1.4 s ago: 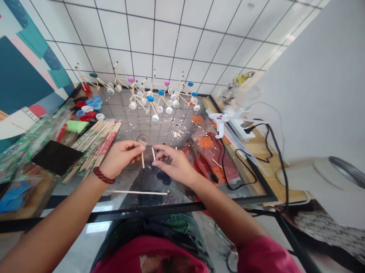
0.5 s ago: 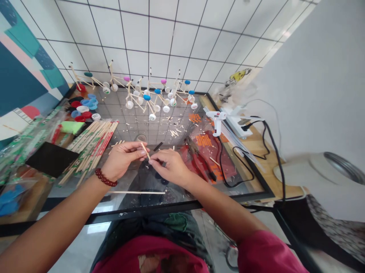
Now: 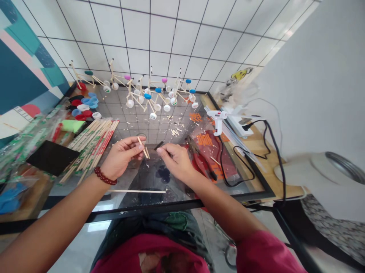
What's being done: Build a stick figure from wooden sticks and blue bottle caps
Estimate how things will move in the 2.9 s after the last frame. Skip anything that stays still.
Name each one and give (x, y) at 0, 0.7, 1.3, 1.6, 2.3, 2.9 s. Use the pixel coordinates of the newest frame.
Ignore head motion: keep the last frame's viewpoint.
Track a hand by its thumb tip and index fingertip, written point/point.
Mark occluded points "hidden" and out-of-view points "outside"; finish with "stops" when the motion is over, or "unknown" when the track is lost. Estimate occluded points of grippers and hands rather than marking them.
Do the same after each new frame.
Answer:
short wooden stick: (142, 147) (131, 141) (139, 151) (165, 147) stops
long wooden stick: (137, 191) (131, 188) (142, 182) (137, 181) stops
short wooden stick: (120, 142) (120, 142) (120, 142) (120, 142) (121, 143) (123, 132)
left hand: (149, 148)/(146, 140) (138, 139)/(131, 128) (143, 151)/(144, 139) (130, 142)/(132, 133) (118, 145)/(121, 148) (122, 137)/(124, 131)
right hand: (155, 148)/(159, 159) (149, 188)/(155, 186) (151, 187)/(156, 184) (143, 182)/(145, 166) (150, 163)/(149, 152) (184, 131)/(184, 128)

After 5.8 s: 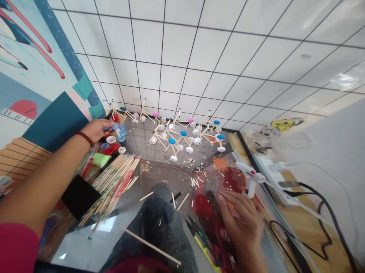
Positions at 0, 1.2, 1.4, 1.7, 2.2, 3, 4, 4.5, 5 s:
blue bottle caps: (116, 127) (104, 139) (100, 143) (106, 149) (166, 206) (168, 210) (171, 212) (165, 214) (166, 216)
left hand: (120, 125)/(114, 126) (105, 133)/(104, 140) (94, 133)/(104, 140) (108, 145)/(110, 148) unknown
right hand: (220, 196)/(218, 195) (216, 195)/(214, 195) (215, 196)/(213, 195) (211, 199)/(208, 198) (167, 210)/(167, 197) (175, 209)/(167, 200) (178, 209)/(168, 202) (168, 211)/(163, 199) (168, 213)/(160, 203)

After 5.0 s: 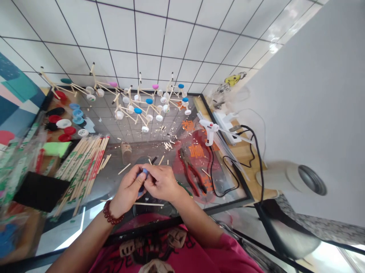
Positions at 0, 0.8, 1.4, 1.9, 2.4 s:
blue bottle caps: (143, 177) (141, 173) (136, 173) (135, 177) (135, 176)
yellow and black snips: hidden hidden hidden (172, 184) (150, 184)
left hand: (150, 171)/(148, 176) (150, 175)/(146, 167) (138, 161)/(144, 167) (133, 162)/(143, 172) (129, 159)/(140, 175)
right hand: (147, 176)/(137, 170) (146, 170)/(140, 165) (153, 175)/(148, 170) (176, 186)/(175, 187) (149, 189)/(148, 173)

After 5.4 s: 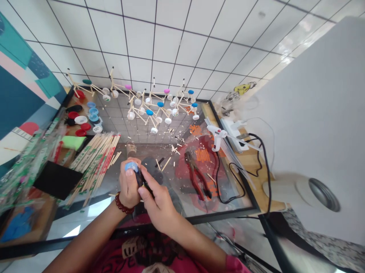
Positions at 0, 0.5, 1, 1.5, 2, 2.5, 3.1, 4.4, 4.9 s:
blue bottle caps: (131, 168) (130, 166) (136, 170) (143, 174) (143, 176) (139, 172) (136, 168) (140, 171) (138, 172)
yellow and black snips: (141, 180) (140, 178) (147, 188) (164, 166) (154, 167) (153, 176) (143, 178) (148, 175) (141, 176)
right hand: (139, 190)/(137, 165) (138, 185)/(133, 170) (145, 178)/(142, 187) (147, 179)/(150, 157) (141, 177)/(143, 163) (146, 185)/(142, 165) (143, 184)/(140, 168) (146, 183)/(144, 166) (141, 184)/(137, 168)

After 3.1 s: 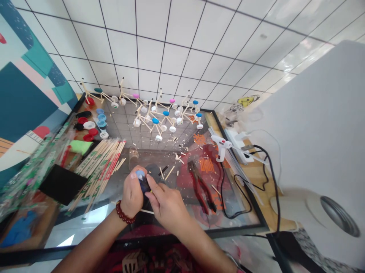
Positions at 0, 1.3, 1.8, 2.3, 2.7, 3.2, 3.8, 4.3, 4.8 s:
blue bottle caps: (140, 176) (143, 180) (142, 180) (140, 181) (145, 192) (149, 180) (148, 177) (146, 175) (145, 175)
yellow and black snips: (146, 187) (151, 184) (144, 184) (158, 181) (155, 184) (166, 175) (163, 183) (156, 181) (155, 178)
left hand: (134, 172)/(147, 177) (139, 164)/(143, 177) unknown
right hand: (145, 193)/(143, 176) (149, 192)/(147, 174) (144, 193)/(140, 176) (152, 185)/(148, 170) (145, 191)/(146, 175) (156, 179)/(159, 166) (159, 187)/(157, 173) (154, 186)/(153, 171) (156, 182)/(152, 172)

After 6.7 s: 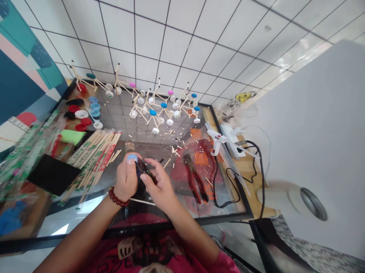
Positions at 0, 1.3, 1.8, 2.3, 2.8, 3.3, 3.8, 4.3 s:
blue bottle caps: (132, 159) (135, 162) (140, 168) (141, 174) (141, 183) (144, 180) (146, 163) (148, 161)
yellow and black snips: hidden (151, 179) (158, 164) (151, 170) (151, 179) (155, 165) stops
left hand: (132, 157)/(140, 160) (134, 157)/(141, 168) (139, 151)/(140, 174) (144, 153)/(152, 167) (145, 154)/(157, 170) (152, 160)/(157, 166) (152, 162)/(152, 158) (150, 165)/(150, 157)

